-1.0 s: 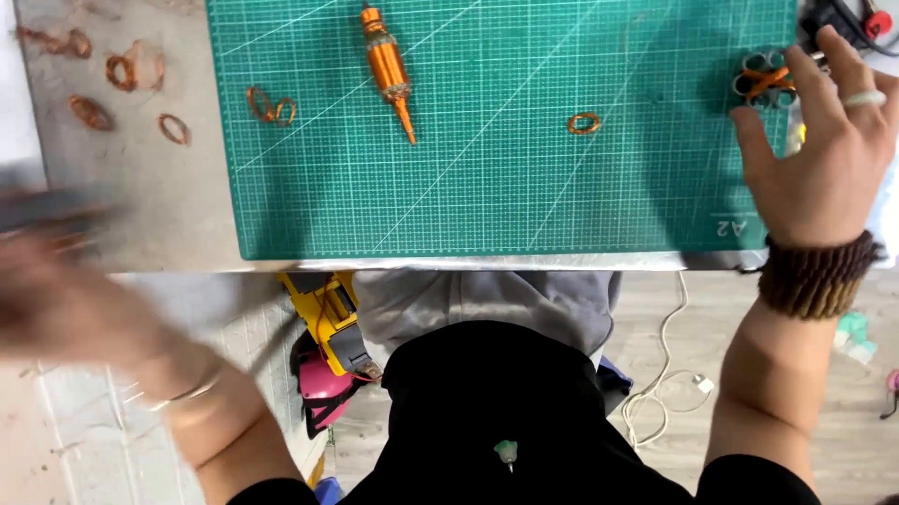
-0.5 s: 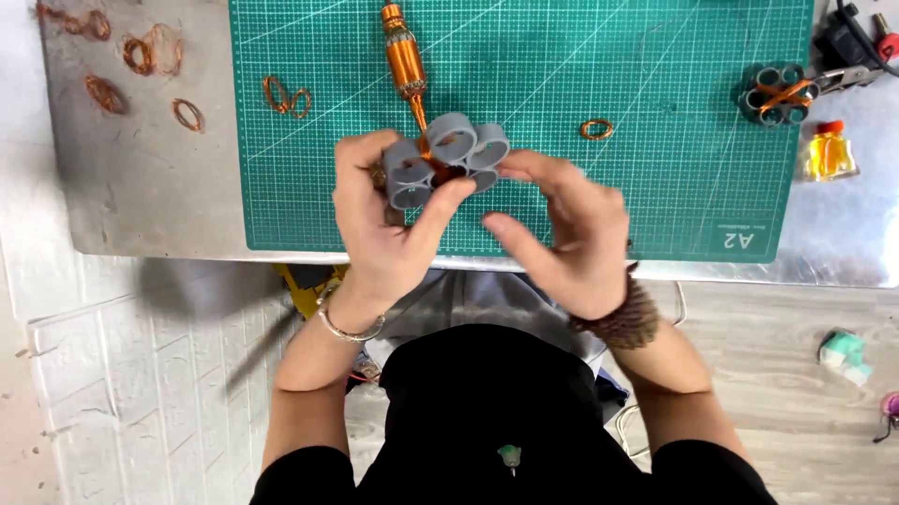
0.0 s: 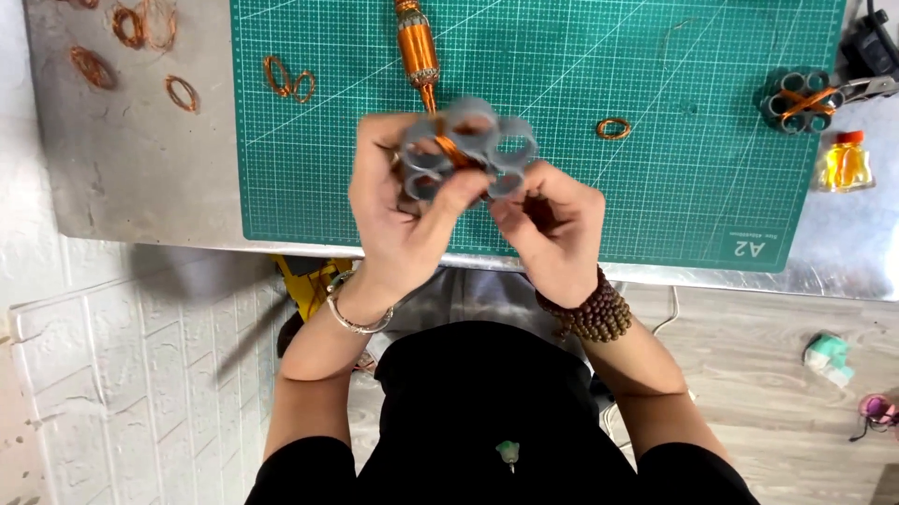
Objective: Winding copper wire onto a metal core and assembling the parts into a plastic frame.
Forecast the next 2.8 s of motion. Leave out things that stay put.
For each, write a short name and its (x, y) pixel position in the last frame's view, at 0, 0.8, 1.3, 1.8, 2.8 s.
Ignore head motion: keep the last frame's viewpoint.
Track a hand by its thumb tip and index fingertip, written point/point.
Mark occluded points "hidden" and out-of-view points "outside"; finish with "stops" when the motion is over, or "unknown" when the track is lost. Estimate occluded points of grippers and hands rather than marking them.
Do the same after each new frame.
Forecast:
gray plastic multi-ring frame wound with copper wire: (468, 151) (469, 173) (448, 218) (469, 162) (459, 191)
left hand: (478, 181)/(440, 144) (451, 159)/(447, 154) (475, 218)/(468, 221) (466, 166)/(441, 162) (507, 238)/(501, 213)
right hand: (494, 199)/(506, 217) (488, 234)/(488, 227) (503, 200)/(499, 204) (484, 219)/(481, 221) (537, 222)/(536, 217)

